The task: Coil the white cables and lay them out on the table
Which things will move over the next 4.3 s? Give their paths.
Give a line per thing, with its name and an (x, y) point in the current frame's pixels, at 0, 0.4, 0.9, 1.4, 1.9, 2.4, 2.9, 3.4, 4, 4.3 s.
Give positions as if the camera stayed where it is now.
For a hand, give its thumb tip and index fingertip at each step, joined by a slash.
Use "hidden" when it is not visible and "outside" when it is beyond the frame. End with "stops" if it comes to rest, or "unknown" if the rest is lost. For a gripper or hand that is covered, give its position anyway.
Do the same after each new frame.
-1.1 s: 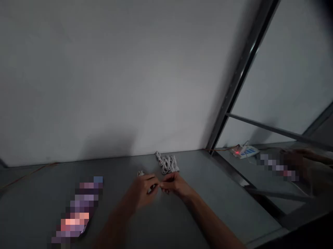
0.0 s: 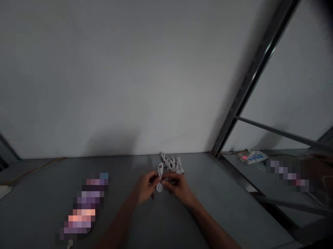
left hand: (163, 178)/(160, 183) (164, 178)/(162, 181) (162, 176)/(160, 182) (163, 176)/(162, 181) (162, 176)/(163, 178) (164, 175)/(162, 179) (162, 178)/(164, 177) (163, 179)/(164, 180) stops
right hand: (161, 182)/(160, 180) (163, 179)/(162, 183) (164, 181)/(162, 184) (164, 183)/(164, 190) (164, 178)/(167, 183) (166, 181)/(163, 185) (164, 179)/(168, 182) (164, 180)/(169, 186) (165, 175)/(168, 180) (164, 176)/(167, 183)

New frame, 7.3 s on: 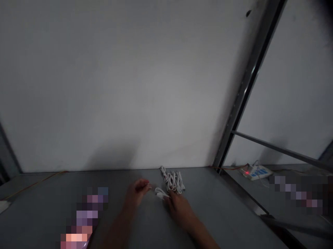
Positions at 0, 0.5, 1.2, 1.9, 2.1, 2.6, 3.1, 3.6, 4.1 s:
white cable: (162, 194) (155, 208) (162, 213) stops
thin white twist tie: (150, 185) (150, 184) (159, 194) (161, 195) (162, 194) (163, 193) (163, 193) (164, 193) (150, 182)
left hand: (153, 185)/(148, 185) (157, 187)/(152, 184) (167, 201)/(163, 197) (161, 195)/(162, 201) (161, 194)/(161, 199) (161, 194)/(161, 204) (161, 196)/(162, 204) (160, 195)/(162, 204) (146, 187)/(148, 193)
right hand: (167, 197)/(166, 200) (162, 215)/(165, 205) (162, 197)/(165, 203) (166, 195)/(168, 200) (166, 194)/(168, 200) (166, 191)/(169, 198) (166, 190)/(168, 199) (169, 187)/(169, 200) (164, 198)/(163, 194)

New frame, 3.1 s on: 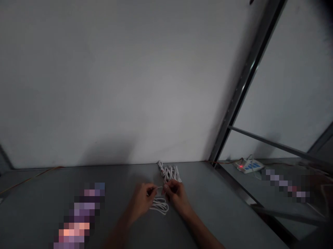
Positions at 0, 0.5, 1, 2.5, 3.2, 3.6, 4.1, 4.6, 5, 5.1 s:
white cable: (160, 205) (160, 205) (160, 205) (162, 187) (160, 192) (159, 193) (162, 191) (158, 191) (159, 189) (159, 188)
thin white twist tie: (160, 187) (161, 187) (147, 176) hidden hidden hidden hidden hidden hidden hidden
left hand: (158, 189)/(158, 197) (157, 189)/(158, 197) (143, 181)/(145, 187) (160, 186)/(161, 186) (161, 190)/(161, 184) (158, 188)/(158, 182) (160, 188)/(160, 185) (155, 188)/(153, 191) (155, 191)/(155, 196) (156, 193)/(158, 193)
right hand: (163, 183)/(165, 193) (165, 181)/(165, 193) (160, 191)/(159, 188) (162, 185)/(161, 192) (157, 192)/(161, 194) (159, 193)/(161, 193) (161, 187)/(165, 193) (161, 190)/(165, 194) (165, 193)/(164, 194) (165, 193)/(164, 195)

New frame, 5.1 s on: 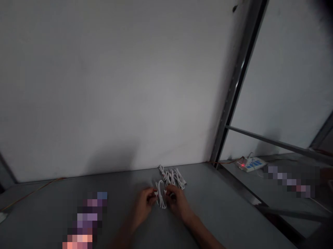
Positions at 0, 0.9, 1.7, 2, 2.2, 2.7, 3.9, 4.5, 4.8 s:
white cable: (161, 194) (160, 195) (160, 197) (161, 204) (161, 202) (161, 193) (163, 193) (163, 193) (164, 197)
left hand: (158, 198)/(161, 198) (158, 198)/(162, 201) (161, 195)/(160, 195) (163, 197)/(163, 205) (165, 197)/(163, 202) (159, 190)/(157, 193) (165, 194)/(162, 195) (164, 193)/(162, 194) (165, 198)/(164, 192)
right hand: (167, 198)/(166, 200) (163, 196)/(159, 199) (163, 198)/(165, 198) (159, 202)/(160, 207) (159, 201)/(158, 208) (164, 190)/(164, 196) (163, 195)/(164, 197) (164, 191)/(161, 195) (163, 196)/(160, 202)

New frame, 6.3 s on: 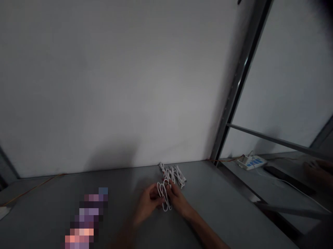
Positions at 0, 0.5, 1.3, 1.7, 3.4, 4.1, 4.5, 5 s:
white cable: (164, 194) (166, 196) (174, 205) (174, 208) (133, 173) (155, 182) (160, 183) (165, 184)
left hand: (168, 198)/(164, 191) (165, 201)/(170, 196) (169, 206)/(172, 198) (169, 199)/(170, 200) (133, 175)/(137, 180) (156, 181)/(158, 185) unknown
right hand: (167, 185)/(161, 182) (159, 196)/(156, 192) (161, 196)/(159, 202) (169, 180)/(165, 209) (146, 189)/(145, 186) (162, 184)/(163, 188) (161, 185)/(162, 191) (161, 188)/(162, 193)

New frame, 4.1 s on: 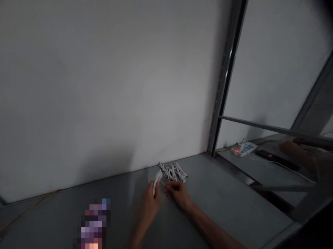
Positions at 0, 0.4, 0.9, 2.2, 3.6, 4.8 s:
white cable: (157, 183) (162, 183) (167, 183) (167, 187) (169, 182) (165, 183)
right hand: (164, 184)/(166, 188) (164, 186)/(165, 191) (164, 189)/(165, 194) (163, 189)/(166, 196) (164, 184)/(166, 191) (164, 185)/(167, 192)

